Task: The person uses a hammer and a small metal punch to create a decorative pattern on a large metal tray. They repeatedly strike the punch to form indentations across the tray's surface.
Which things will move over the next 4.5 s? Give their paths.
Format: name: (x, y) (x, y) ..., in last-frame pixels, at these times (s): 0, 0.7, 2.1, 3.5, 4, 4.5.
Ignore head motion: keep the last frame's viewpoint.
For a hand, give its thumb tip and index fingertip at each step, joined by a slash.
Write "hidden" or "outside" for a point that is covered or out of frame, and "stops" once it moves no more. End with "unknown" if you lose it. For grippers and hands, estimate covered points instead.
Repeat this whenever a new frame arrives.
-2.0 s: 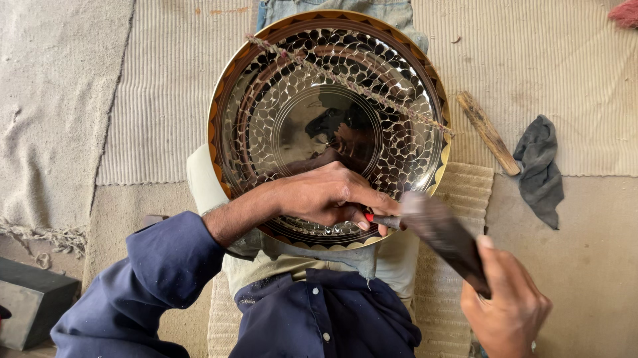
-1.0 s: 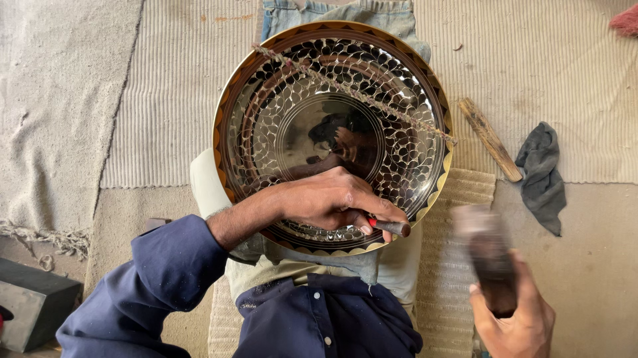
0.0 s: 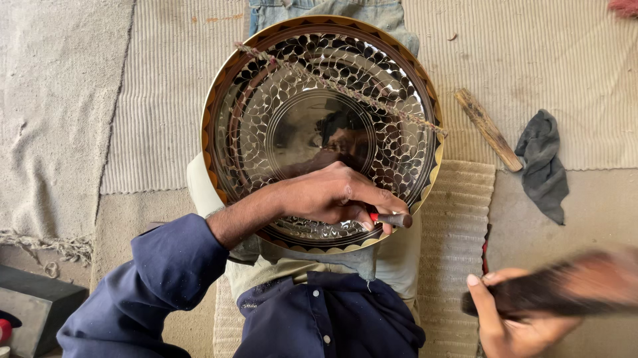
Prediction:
dark wooden mallet: (553, 291) (546, 263) (492, 238) (494, 280) (449, 260) (511, 278)
small metal punch with red band: (391, 219) (392, 215) (392, 213) (395, 225) (394, 228) (397, 231)
left hand: (371, 225)/(409, 210) (376, 224)/(410, 203) (374, 220)/(411, 202) (376, 230)/(418, 221) (375, 229)/(417, 227) (375, 233)/(416, 230)
right hand: (479, 277)/(563, 271) (473, 272)/(529, 256) (483, 264)/(507, 230) (442, 284)/(501, 274) (453, 286)/(480, 272) (463, 290)/(497, 268)

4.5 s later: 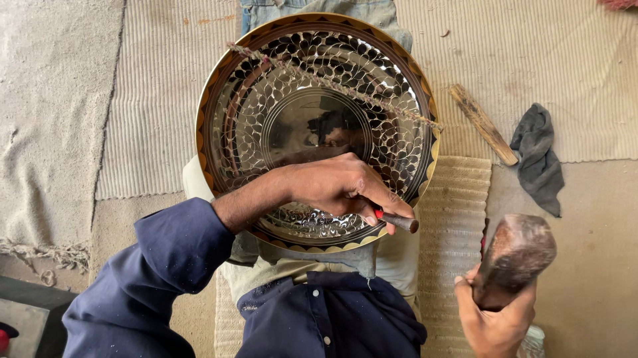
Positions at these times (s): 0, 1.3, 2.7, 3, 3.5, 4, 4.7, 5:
dark wooden mallet: (510, 264) (472, 253) (557, 308) (454, 252) (457, 239) (516, 224) (457, 232) (516, 225)
small metal punch with red band: (396, 221) (397, 214) (386, 228) (388, 231) (389, 220) stops
left hand: (374, 224)/(414, 218) (374, 216)/(421, 206) (371, 241)/(407, 223) (374, 244)/(411, 222) (376, 234)/(407, 211) stops
right hand: (465, 278)/(496, 254) (473, 269)/(509, 245) (484, 284)/(507, 274) (467, 273)/(488, 244) (474, 267)/(502, 238) (481, 261)/(514, 218) (484, 255)/(508, 211) (485, 255)/(519, 207)

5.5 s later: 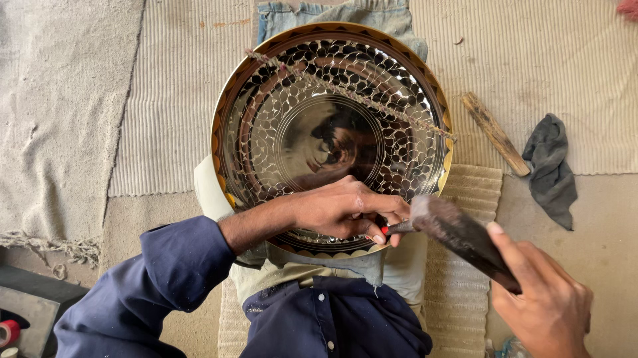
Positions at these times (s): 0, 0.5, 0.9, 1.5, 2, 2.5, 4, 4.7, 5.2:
dark wooden mallet: (469, 244) (495, 269) (534, 230) (576, 204) (503, 186) (460, 207) (456, 202) (519, 202) (450, 189)
small metal punch with red band: (398, 229) (395, 203) (394, 216) (392, 207) (393, 206) (389, 207) (381, 203) (381, 204) (378, 200)
left hand: (384, 238)/(419, 224) (391, 225)/(412, 189) (382, 233)/(410, 203) (385, 227)/(403, 192) (387, 227)/(404, 190) (384, 226)/(404, 191) (383, 219)/(398, 191) (376, 221)/(392, 193) (380, 218)/(390, 186)
right hand: (492, 270)/(516, 225) (427, 267)/(475, 244) (472, 262)/(537, 240) (503, 249)/(574, 205) (482, 243)/(518, 176) (498, 245)/(481, 187) (465, 249)/(479, 190) (455, 243)/(473, 234) (476, 234)/(482, 182)

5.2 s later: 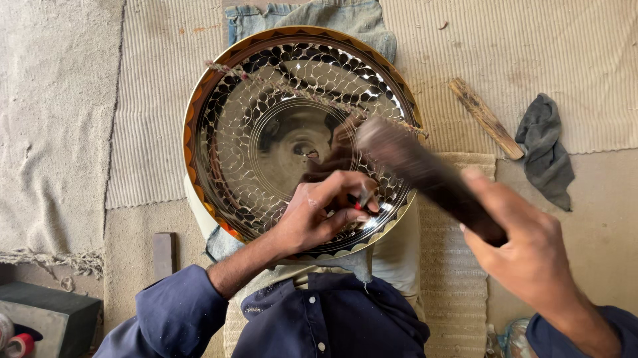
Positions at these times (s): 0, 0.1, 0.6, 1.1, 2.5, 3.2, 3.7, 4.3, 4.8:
dark wooden mallet: (437, 181) (514, 149) (447, 167) (437, 189) (446, 168) (505, 121) (423, 165) (430, 155) (427, 168)
left hand: (366, 216)/(372, 183) (366, 215)/(367, 179) (365, 212)/(365, 179) (362, 212)/(365, 183) (360, 200)/(358, 172) (360, 207)/(356, 176) (360, 203)/(360, 175) stops
right hand: (467, 225)/(469, 173) (473, 220)/(513, 153) (477, 213)/(474, 155) (477, 215)/(466, 154) (458, 212)/(480, 146) (476, 200)/(502, 129) (465, 190)/(464, 134) (466, 193)/(461, 130) (478, 190)/(453, 143)

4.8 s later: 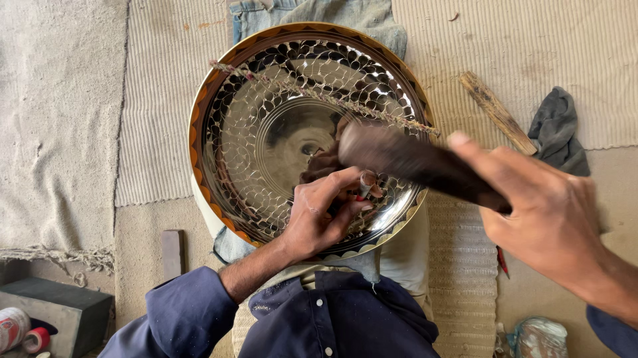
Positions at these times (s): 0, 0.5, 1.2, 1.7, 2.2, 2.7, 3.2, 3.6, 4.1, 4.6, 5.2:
dark wooden mallet: (434, 167) (432, 164) (455, 145) (434, 143) (411, 165) (416, 155) (418, 153) (416, 157) (435, 180) (478, 202) (497, 220)
small metal punch with red band: (364, 188) (365, 190) (351, 186) (348, 182) (347, 184) (346, 181) (348, 181) (349, 182) (347, 191) (368, 184) (391, 217)
left hand: (365, 204)/(367, 173) (362, 205)/(364, 175) (357, 204)/(348, 172) (356, 199)/(347, 173) (357, 198)/(348, 174) (355, 196)/(347, 171) (356, 198)/(350, 171) (357, 199)/(351, 172) (356, 201)/(351, 175) (374, 209)/(373, 166) (381, 231)/(405, 201)
right hand: (486, 189)/(461, 142) (484, 196)/(471, 138) (481, 189)/(476, 168) (473, 183)/(458, 130) (468, 179)/(454, 132) (473, 177)/(441, 136) (475, 179)/(457, 126) (474, 182)/(456, 130) (489, 188)/(438, 158) (418, 230)/(441, 219) (480, 257)/(512, 222)

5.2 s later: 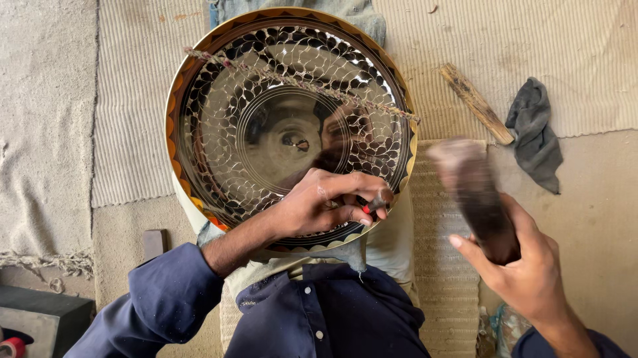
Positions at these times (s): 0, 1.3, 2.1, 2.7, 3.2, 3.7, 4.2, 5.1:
dark wooden mallet: (478, 204) (496, 181) (508, 182) (489, 187) (456, 190) (464, 186) (474, 168) (423, 164)
small metal punch with red band: (376, 203) (377, 201) (377, 200) (377, 201) (374, 193) (356, 168) (360, 179) (361, 185)
left hand: (367, 218)/(389, 186) (364, 219)/(385, 188) (366, 220)/(388, 183) (366, 219)/(387, 188) (370, 213)/(382, 175) (362, 193)/(367, 152) (363, 199)/(366, 160) (361, 200)/(369, 166)
right hand: (464, 241)/(493, 205) (507, 229)/(502, 171) (520, 227)/(508, 172) (514, 228)/(512, 164) (509, 217)/(516, 166) (428, 214)/(452, 182) (435, 223)/(460, 188) (465, 196)/(449, 136)

